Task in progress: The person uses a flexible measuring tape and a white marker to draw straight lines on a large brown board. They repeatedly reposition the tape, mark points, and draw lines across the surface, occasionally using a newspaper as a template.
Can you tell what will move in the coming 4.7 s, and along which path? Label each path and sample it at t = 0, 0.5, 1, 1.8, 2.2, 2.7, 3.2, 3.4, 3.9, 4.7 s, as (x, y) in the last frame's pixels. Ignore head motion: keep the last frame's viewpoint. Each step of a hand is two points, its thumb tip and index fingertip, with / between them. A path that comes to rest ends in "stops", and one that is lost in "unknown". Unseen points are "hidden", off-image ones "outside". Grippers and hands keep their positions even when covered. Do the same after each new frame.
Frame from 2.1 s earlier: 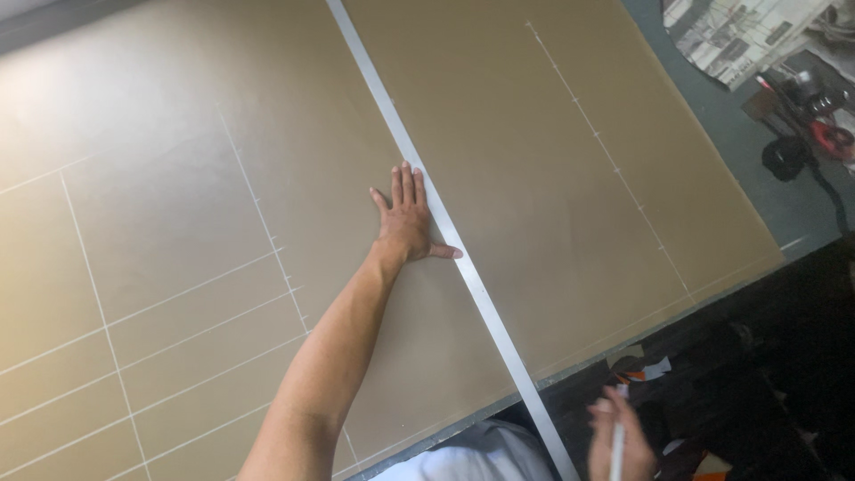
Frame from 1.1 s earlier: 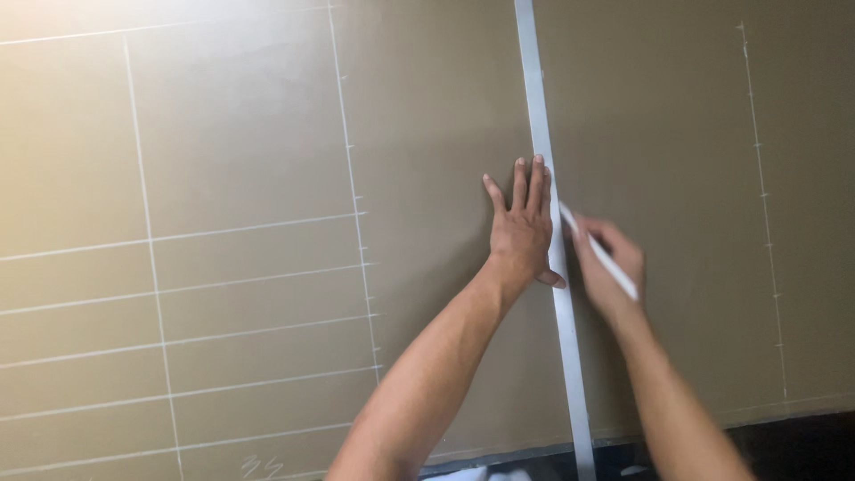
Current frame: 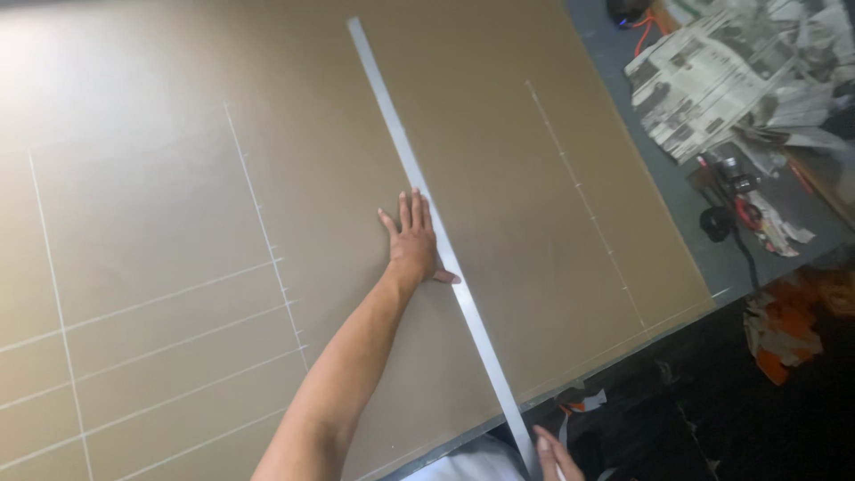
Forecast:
long silver metal ruler: (449, 261) (417, 234) (445, 152) (437, 149) (445, 150) (448, 146) (439, 153) (440, 152) (439, 146) (437, 130)
white marking pencil: (558, 470) (624, 397) (671, 112) (648, 122) (630, 120) (625, 117) (624, 121) (629, 118) (623, 98) (585, 42)
left hand: (454, 287)/(420, 198) (374, 190)/(331, 169) (318, 176)/(293, 178) (360, 173)/(325, 168) (356, 177)/(318, 181) (357, 174)/(320, 177) (356, 179)/(316, 182) (361, 176)/(321, 181) (368, 173)/(316, 186) (424, 141)/(334, 159)
right hand: (541, 433)/(537, 421) (598, 397)/(607, 378) (642, 127)/(642, 99) (630, 131)/(630, 123) (611, 123)/(605, 116) (606, 118)/(599, 112) (607, 123)/(604, 120) (610, 121)/(608, 118) (603, 104)/(598, 96) (559, 44)/(543, 53)

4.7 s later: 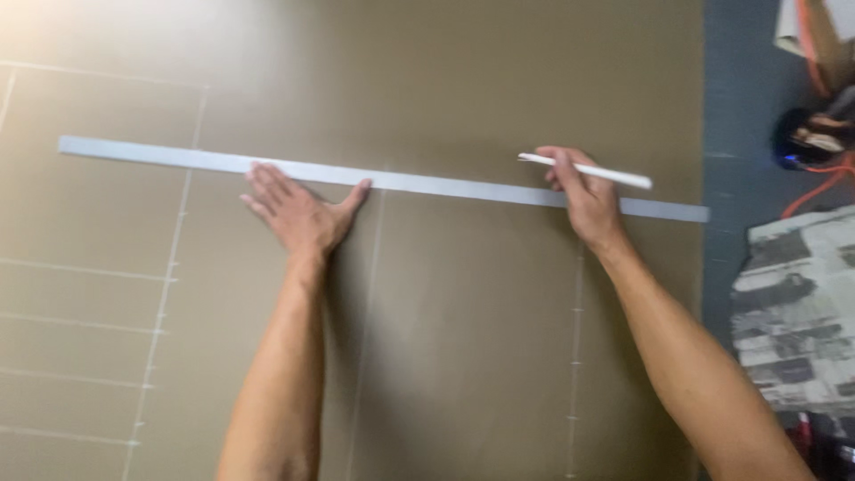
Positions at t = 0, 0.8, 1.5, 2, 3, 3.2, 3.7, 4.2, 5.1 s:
long silver metal ruler: (393, 180) (365, 171) (317, 165) (316, 154) (344, 207) (355, 206) (342, 206) (339, 218) (355, 220)
white marking pencil: (585, 170) (356, 121) (455, 131) (568, 187) (604, 253) (598, 252) (576, 261) (568, 274) (406, 200)
left hand: (369, 188)/(261, 165) (363, 173)/(258, 158) (305, 170)/(198, 159) (294, 160)/(193, 140) (270, 199)/(208, 188) (289, 201)/(212, 187) (296, 202)/(207, 179) (300, 213)/(209, 189) (332, 222)/(225, 194)
right hand: (555, 159)/(538, 154) (330, 131)/(335, 133) (430, 146)/(437, 152) (549, 200)/(552, 180) (588, 261)/(590, 255) (577, 260)/(579, 249) (552, 260)/(555, 250) (548, 271)/(550, 259) (389, 197)/(386, 195)

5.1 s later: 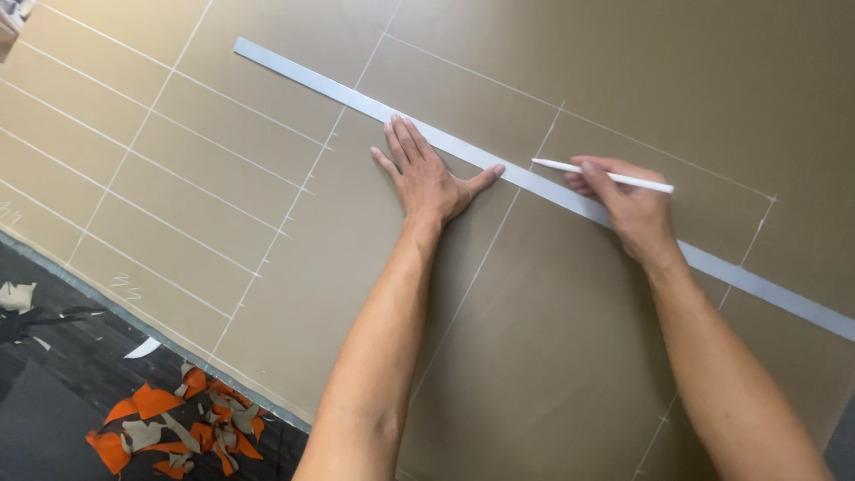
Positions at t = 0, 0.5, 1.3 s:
long silver metal ruler: (526, 179) (525, 178) (508, 169)
white marking pencil: (603, 175) (586, 160) (439, 97)
left hand: (501, 175)/(400, 119) (502, 173)/(400, 122) (484, 175)/(388, 122)
right hand: (588, 168)/(577, 162) (565, 156)/(559, 153) (425, 97)/(427, 104)

